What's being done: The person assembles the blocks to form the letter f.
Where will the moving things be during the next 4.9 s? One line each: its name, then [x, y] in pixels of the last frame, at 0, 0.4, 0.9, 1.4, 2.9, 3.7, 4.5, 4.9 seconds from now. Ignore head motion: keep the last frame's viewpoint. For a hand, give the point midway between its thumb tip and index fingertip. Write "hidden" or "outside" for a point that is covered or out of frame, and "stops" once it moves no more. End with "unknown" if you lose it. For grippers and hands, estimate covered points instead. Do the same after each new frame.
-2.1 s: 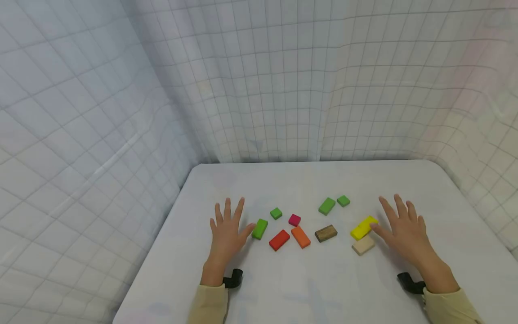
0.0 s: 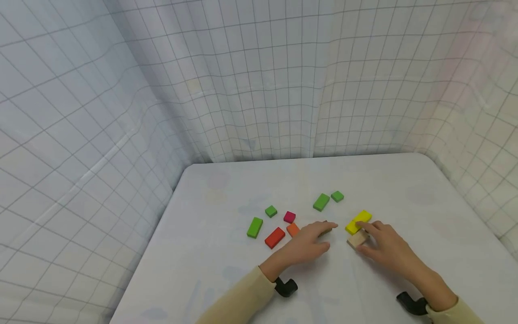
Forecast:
pale natural wood block: [358, 239] [357, 239] [358, 239] [356, 238] [328, 245] [319, 256] stops
left hand: [325, 234] [334, 237] [339, 242] [341, 239] [314, 242] [305, 251] stops
right hand: [348, 236] [344, 239] [345, 238] [346, 236] [318, 244] [308, 256] stops

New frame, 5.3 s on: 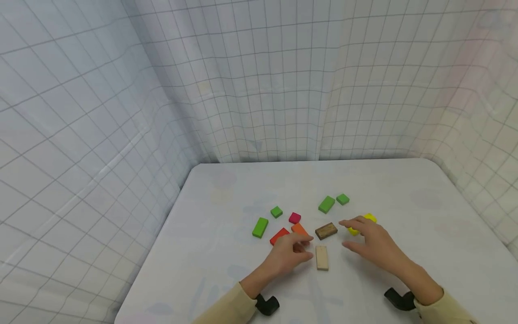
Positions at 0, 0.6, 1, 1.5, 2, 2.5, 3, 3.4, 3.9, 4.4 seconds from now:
long yellow block: [362, 223] [361, 225] [360, 226] [360, 227] [360, 234] [358, 235] [348, 233] [337, 229] [327, 229] [324, 229]
dark brown wood block: [326, 231] [326, 231] [326, 231] [326, 231] [326, 231] [326, 231] [326, 231] [321, 229] [316, 228] [313, 227]
left hand: [305, 247] [314, 259] [314, 264] stops
right hand: [332, 233] [352, 224] [353, 225] [352, 227] [345, 231] [347, 236] [336, 233] [326, 231] [315, 230] [312, 230]

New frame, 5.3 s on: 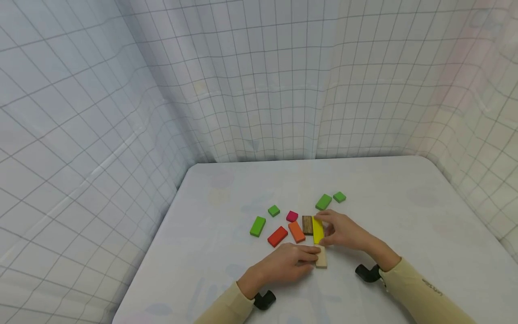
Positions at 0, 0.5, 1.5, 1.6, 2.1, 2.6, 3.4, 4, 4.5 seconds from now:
dark brown wood block: [308, 225] [308, 225] [308, 225] [308, 225] [306, 225] [307, 225] [308, 215] [314, 210] [315, 207]
right hand: [308, 229] [307, 230] [303, 219] [302, 219] [297, 224] [295, 226] [297, 214] [303, 209] [305, 207]

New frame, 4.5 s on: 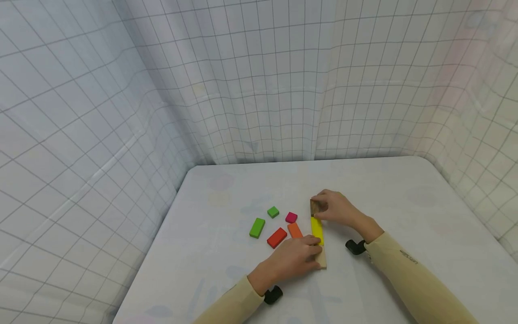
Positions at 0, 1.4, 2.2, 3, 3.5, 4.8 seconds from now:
left hand: [313, 260] [313, 259] [313, 259] [294, 239] [289, 236] [288, 230]
right hand: [304, 208] [305, 209] [306, 210] [308, 234] [309, 236] unknown

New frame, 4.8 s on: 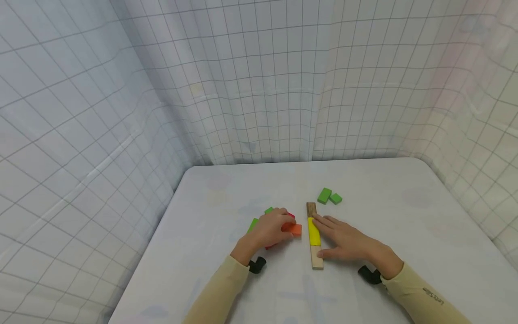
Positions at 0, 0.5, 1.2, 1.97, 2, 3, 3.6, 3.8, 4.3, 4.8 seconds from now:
orange block: [294, 229] [293, 217] [295, 205] stops
left hand: [286, 230] [285, 219] [287, 206] [290, 206] [290, 206] [292, 207] [292, 207] [290, 205] [287, 204] [282, 209]

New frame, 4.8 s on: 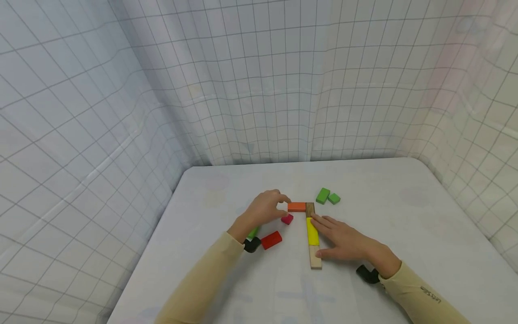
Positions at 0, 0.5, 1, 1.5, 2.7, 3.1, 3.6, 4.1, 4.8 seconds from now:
red rectangular block: [271, 240] [271, 240] [271, 240] [272, 240] [275, 231] [278, 222] [282, 210] [285, 203] [290, 196]
left hand: [281, 209] [274, 221] [270, 234] [269, 240] [271, 225] [272, 215] [277, 206] [279, 198] [283, 191]

